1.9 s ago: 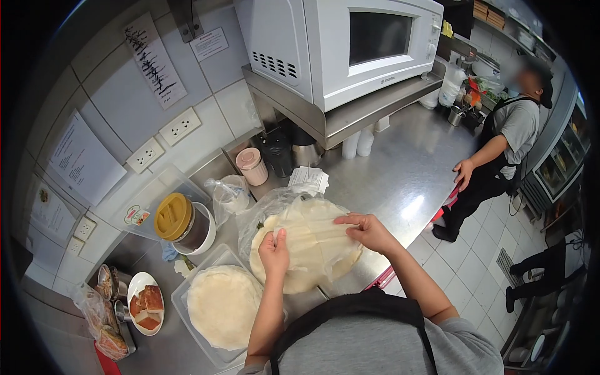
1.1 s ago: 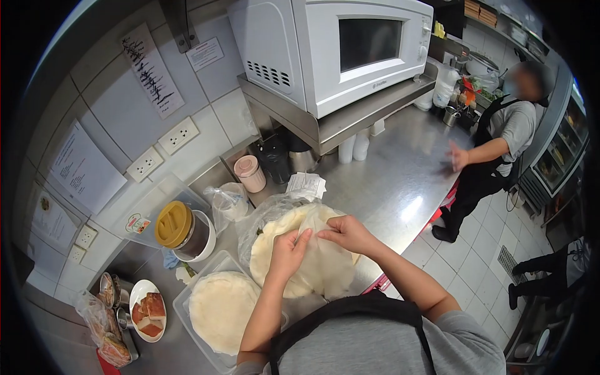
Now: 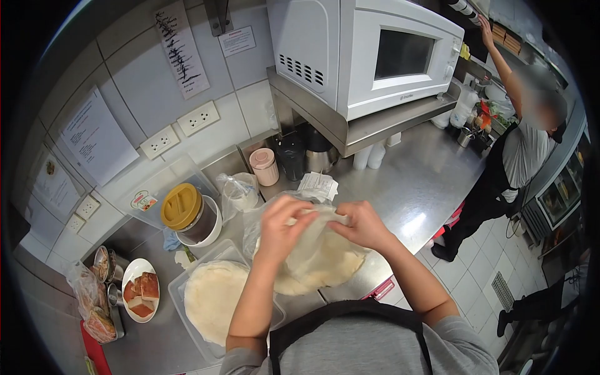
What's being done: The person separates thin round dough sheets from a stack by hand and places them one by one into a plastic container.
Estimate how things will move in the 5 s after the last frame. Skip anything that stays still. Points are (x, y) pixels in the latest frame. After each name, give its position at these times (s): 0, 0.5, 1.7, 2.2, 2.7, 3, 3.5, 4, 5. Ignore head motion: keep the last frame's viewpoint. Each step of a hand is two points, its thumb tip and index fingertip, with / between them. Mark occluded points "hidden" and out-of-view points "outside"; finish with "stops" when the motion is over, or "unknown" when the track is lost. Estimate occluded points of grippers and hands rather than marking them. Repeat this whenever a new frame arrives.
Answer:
thin round dough sheet: (305, 246) (320, 246) (312, 245) (288, 236) (279, 257) (236, 264) (224, 301) (224, 300) hidden
thin round dough sheet: (326, 244) (342, 246) (353, 243) (362, 218) (375, 244) (380, 240) (378, 240) (306, 272) (225, 300)
left hand: (313, 214)/(306, 212) (296, 225)/(306, 227) (297, 226)/(291, 233) (243, 225)/(244, 241) (243, 236)/(245, 239) (188, 246)/(197, 244) (188, 300)/(187, 300) (204, 286)/(201, 280) (192, 312)/(180, 301)
right hand: (333, 229)/(335, 217) (347, 228)/(340, 223) (361, 208)/(362, 219) (400, 194)/(396, 205) (406, 227)/(406, 223) (406, 230)/(408, 222) (401, 232)/(399, 228) (292, 272)/(261, 241) (334, 251)/(327, 239)

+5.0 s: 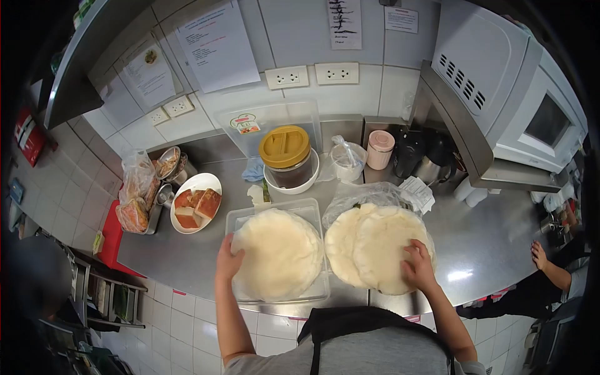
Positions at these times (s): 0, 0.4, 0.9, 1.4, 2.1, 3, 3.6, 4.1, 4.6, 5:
small stack of round dough sheets: (392, 249) (392, 249) (392, 249) (394, 254) (386, 248) (402, 260) (389, 232) (381, 246) stops
left hand: (241, 248)/(234, 233) (307, 238)/(301, 221) (308, 237)/(302, 221) (322, 258)/(310, 243) (320, 282)/(314, 264) (358, 256)/(364, 250) (398, 245)/(398, 233) (404, 273)/(405, 259) (401, 280)/(406, 263) (405, 271)/(404, 263)
right hand: (405, 263)/(406, 249) (407, 273)/(412, 257) (392, 297)/(397, 271) (394, 298)/(392, 284) (416, 265)/(416, 263) (386, 292)/(389, 279) (399, 282)/(400, 253) (415, 264)/(406, 263) (408, 271)/(403, 267) (406, 271)/(403, 270)

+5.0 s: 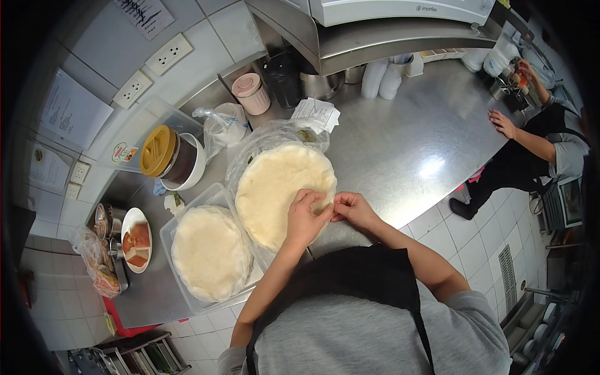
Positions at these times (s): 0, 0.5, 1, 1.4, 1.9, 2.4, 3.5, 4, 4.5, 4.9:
small stack of round dough sheets: (285, 194) (284, 195) (285, 195) (285, 195) (284, 194) (285, 198) (292, 196) (294, 193) (300, 176) (312, 166)
thin round dough sheet: hidden hidden hidden hidden hidden hidden (274, 190) (276, 201) (258, 187) (253, 188)
left hand: (328, 206)/(323, 198) (326, 202)/(323, 202) (325, 202)/(323, 202) (322, 200)/(320, 200) (312, 198)/(312, 196) (283, 192)/(280, 186) (271, 174)/(271, 180) (272, 161)/(267, 169) (222, 173)/(226, 183) (214, 187)/(219, 200)
right hand: (332, 204)/(329, 205) (330, 205)/(327, 208) (333, 201)/(329, 206) (332, 201)/(330, 208) (327, 199)/(329, 194) (320, 193)/(321, 193) (308, 180)/(304, 183) (306, 175)/(289, 166) (335, 154)/(324, 133) (351, 166)/(343, 145)

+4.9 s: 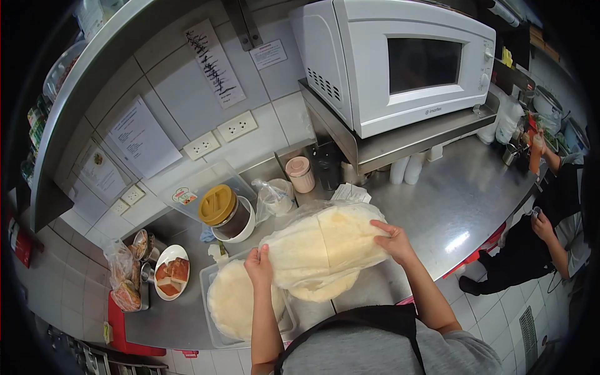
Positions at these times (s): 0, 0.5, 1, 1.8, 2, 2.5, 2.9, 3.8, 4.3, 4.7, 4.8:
small stack of round dough sheets: (345, 239) (344, 260) (335, 263) stops
thin round dough sheet: (296, 251) (309, 265) (281, 278) (193, 300) (296, 270) (341, 269) (340, 268) (339, 272) (338, 271) (335, 266) (335, 265)
left hand: (265, 244)/(267, 256) (295, 249)/(288, 256) (249, 282)/(252, 291) (196, 296)/(198, 294) (288, 255)/(293, 251) (327, 263)/(328, 259) (353, 284)/(346, 263) (340, 268)/(339, 269) (347, 261)/(345, 259) (325, 253)/(325, 255) (321, 253)/(321, 255)
right hand: (376, 241)/(370, 224) (336, 259)/(335, 241) (333, 260)/(335, 240) (332, 262)/(333, 244) (348, 247)/(328, 255) (366, 257)/(356, 256) (361, 272)/(355, 261) (353, 272)/(357, 271) (349, 269)/(358, 268) (354, 252)/(361, 262) (357, 252)/(364, 261)

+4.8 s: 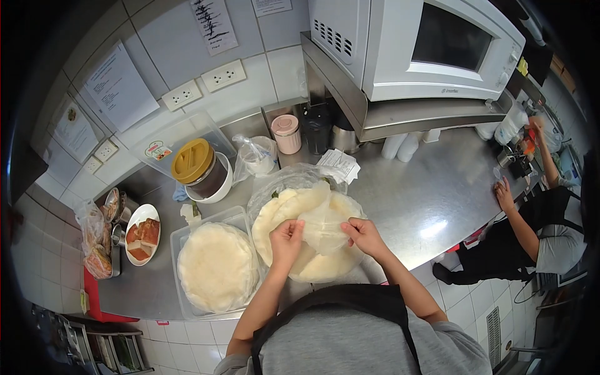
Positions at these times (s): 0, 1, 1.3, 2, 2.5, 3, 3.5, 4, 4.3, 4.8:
thin round dough sheet: (317, 238) (313, 238) (307, 256) (307, 233) (307, 243) (312, 233) (310, 245) (298, 232) (309, 237) (298, 231)
thin round dough sheet: (333, 231) (332, 234) (329, 257) (331, 234) (332, 243) (336, 230) (334, 245) (340, 228) (338, 236) (333, 225)
left hand: (303, 223)/(303, 226) (292, 217)/(292, 221) (323, 225)/(319, 221) (290, 208)/(296, 210) (308, 216)/(305, 216) (289, 211)/(288, 217) (302, 209)/(301, 211) (271, 210)/(270, 213) (294, 214)/(296, 208) (277, 205)/(272, 210)
right hand: (342, 226)/(348, 237) (344, 223)/(340, 215) (314, 227)/(312, 209) (329, 220)/(334, 219) (313, 219)/(318, 219) (338, 196)/(342, 202) (315, 216)/(318, 211) (344, 193)/(345, 196) (334, 209)/(332, 205) (338, 192)/(337, 198)

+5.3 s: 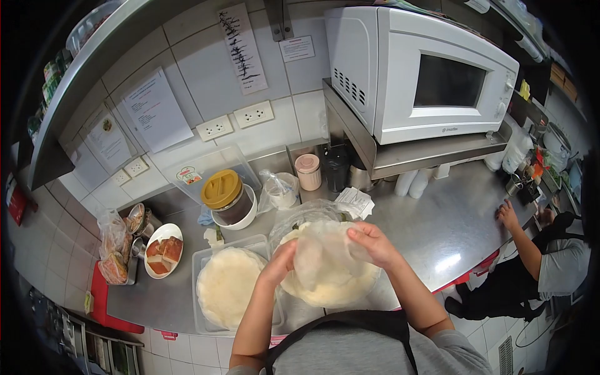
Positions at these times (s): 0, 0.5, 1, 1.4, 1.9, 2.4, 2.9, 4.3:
thin round dough sheet: (316, 256) (319, 263) (302, 260) (296, 252) (255, 262) (224, 268) (234, 287) hidden
thin round dough sheet: (343, 253) (348, 261) (362, 253) (360, 244) (371, 240) (364, 258) (263, 271) (237, 287)
left hand: (301, 242)/(308, 245) (315, 240)/(310, 247) (281, 237)/(277, 245) (269, 240)/(267, 250) (216, 256)/(221, 264) (186, 255)/(198, 259) (202, 281)/(201, 277) (259, 311)/(254, 282)
right hand: (352, 230)/(344, 233) (348, 233)/(354, 239) (372, 220)/(375, 230) (375, 231)/(372, 233) (402, 217)/(400, 219) (360, 236)/(359, 233) (255, 260)/(246, 250) (295, 296)/(302, 277)

